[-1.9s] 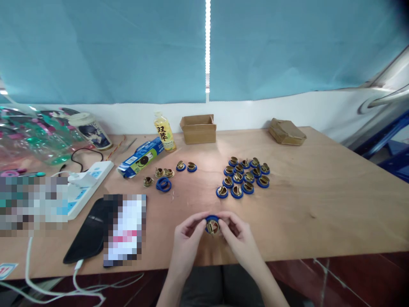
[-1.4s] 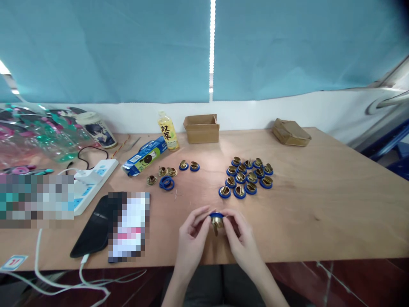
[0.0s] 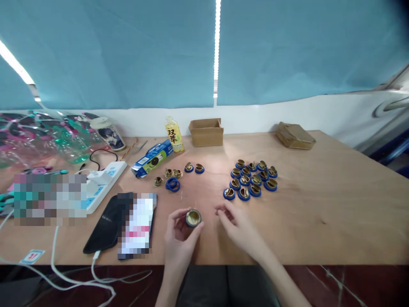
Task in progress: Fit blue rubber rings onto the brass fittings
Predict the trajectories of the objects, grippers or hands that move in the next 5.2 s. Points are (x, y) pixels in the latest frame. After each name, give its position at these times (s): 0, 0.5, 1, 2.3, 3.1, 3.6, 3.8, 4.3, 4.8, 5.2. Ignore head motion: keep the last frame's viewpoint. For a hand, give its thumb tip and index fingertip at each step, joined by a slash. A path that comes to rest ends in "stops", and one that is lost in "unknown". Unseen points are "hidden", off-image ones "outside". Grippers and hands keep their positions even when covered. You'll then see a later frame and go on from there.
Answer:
brass fitting with blue ring: (194, 218) (191, 216) (189, 215) (193, 217) (204, 217) stops
left hand: (202, 223)/(188, 214) (194, 220)/(184, 210) (190, 218)/(184, 209) (197, 221)/(189, 211) (208, 221)/(203, 212) stops
right hand: (220, 213)/(214, 212) (189, 185)/(188, 181) (183, 197)/(184, 191) (223, 234)/(227, 226) (231, 236)/(232, 227) (232, 236)/(235, 229) (232, 235)/(236, 229) (232, 234)/(236, 231) (233, 235)/(240, 238) (235, 227)/(244, 235)

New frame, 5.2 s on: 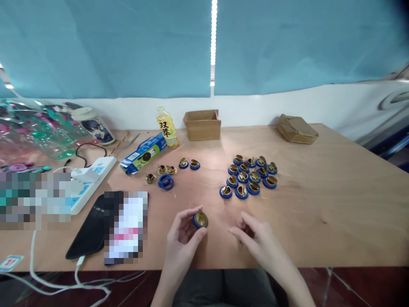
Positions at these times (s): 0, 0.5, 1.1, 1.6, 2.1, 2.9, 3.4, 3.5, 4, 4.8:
brass fitting with blue ring: (201, 221) (201, 223) (204, 228) stops
left hand: (204, 226)/(197, 214) (200, 221)/(203, 212) (202, 222)/(208, 217) (202, 223)/(209, 218) (203, 228)/(208, 222) (201, 224)/(205, 218) stops
right hand: (231, 228)/(241, 237) (224, 216)/(225, 241) (216, 226)/(209, 231) (216, 224)/(212, 245) (210, 234)/(212, 253) (212, 233)/(212, 241) (225, 216)/(217, 232) (224, 218)/(215, 233) (221, 223)/(216, 239) (218, 228)/(214, 241)

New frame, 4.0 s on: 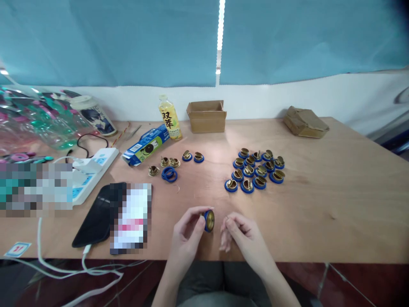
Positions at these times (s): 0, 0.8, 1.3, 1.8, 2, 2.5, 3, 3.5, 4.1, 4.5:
brass fitting with blue ring: (209, 221) (210, 222) (214, 226) (215, 228) (215, 229) (212, 227) (212, 230) (210, 232) (208, 230) (210, 227)
left hand: (205, 217)/(210, 212) (208, 220)/(211, 213) (214, 230)/(215, 217) (216, 236)/(216, 222) (217, 236)/(216, 221) (211, 233)/(212, 221) (205, 226)/(212, 223) (203, 230)/(208, 225) (202, 226)/(209, 226) (204, 222)/(212, 222)
right hand: (227, 217)/(222, 232) (224, 221)/(220, 234) (221, 222)/(219, 235) (217, 234)/(221, 240) (218, 235)/(221, 240) (215, 237)/(221, 238) (211, 241)/(217, 249) (210, 240)/(214, 251) (206, 241)/(204, 241) (211, 235)/(207, 230)

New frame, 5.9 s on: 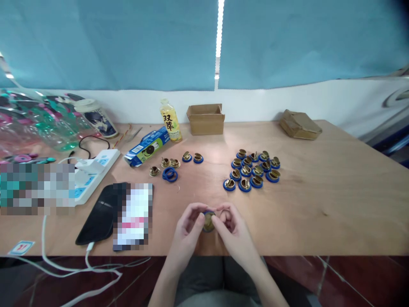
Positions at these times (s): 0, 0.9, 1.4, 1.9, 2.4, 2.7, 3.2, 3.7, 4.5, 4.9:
brass fitting with blue ring: (208, 221) (233, 195) stops
brass fitting: (175, 163) (175, 163) (175, 163) hidden hidden hidden (220, 207) (222, 214) (220, 216) (219, 217)
blue rubber ring: (169, 173) (169, 173) (170, 172) (175, 159) (176, 161) (175, 161) (220, 207) (225, 215) (221, 215) (220, 215)
left hand: (203, 214)/(206, 210) (228, 195)/(218, 179) (175, 175)/(164, 171) (176, 162)/(172, 158) (178, 163)/(176, 160) (177, 164)/(176, 159) (218, 211)/(221, 197) (219, 224)/(219, 203) (216, 218)/(216, 207) (211, 212)/(207, 200)
right hand: (214, 215)/(216, 213) (245, 211)/(241, 218) (240, 213)/(237, 220) (239, 214)/(236, 222) (236, 214)/(233, 221) (237, 214)/(233, 220) (236, 212)/(229, 202) (230, 215)/(224, 204) (228, 217)/(223, 202) (228, 215)/(220, 204)

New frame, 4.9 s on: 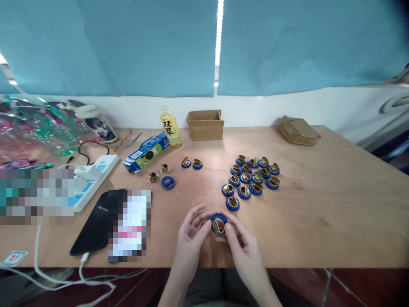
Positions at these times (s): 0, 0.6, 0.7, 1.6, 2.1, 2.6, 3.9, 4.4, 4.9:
brass fitting: (219, 226) (221, 229) (221, 228) (223, 227) (220, 223) (219, 229) (219, 231) (217, 227) (166, 222)
blue rubber ring: (219, 224) (221, 225) (221, 224) (223, 226) (221, 225) (218, 231) (220, 223) (217, 228) (166, 222)
left hand: (210, 221)/(206, 207) (215, 226)/(217, 218) (215, 225)/(217, 218) (217, 226)/(219, 219) (217, 228)/(219, 215) (219, 236)/(221, 218) (212, 225)/(217, 218) (223, 238)/(217, 219) (177, 222)/(162, 218)
right hand: (227, 224)/(220, 212) (229, 224)/(223, 218) (229, 224)/(223, 218) (230, 221)/(225, 217) (227, 225)/(223, 217) (225, 229)/(220, 222) (227, 228)/(222, 222) (227, 230)/(222, 217) (200, 225)/(197, 228)

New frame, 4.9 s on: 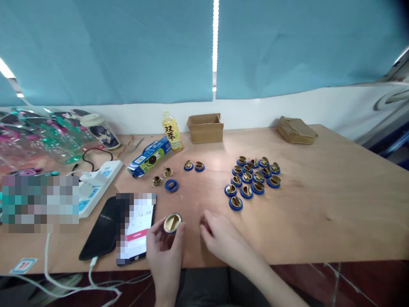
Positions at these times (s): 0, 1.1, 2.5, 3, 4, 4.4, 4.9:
brass fitting: (172, 223) (174, 223) (186, 216) (203, 220) (226, 242) (230, 249) (226, 250)
blue rubber ring: (172, 223) (174, 224) (187, 215) (203, 218) (226, 242) (232, 249) (227, 250)
left hand: (182, 223)/(168, 219) (182, 223)/(170, 219) (189, 214)/(187, 211) (202, 219)/(204, 214) (235, 255)/(228, 226) (242, 265)/(233, 232) (229, 257)/(228, 241)
right hand: (204, 225)/(201, 228) (186, 209)/(181, 201) (209, 224)/(197, 223) (221, 231)/(217, 234) (242, 235)/(240, 247) (239, 239)/(242, 250) (231, 258)/(239, 260)

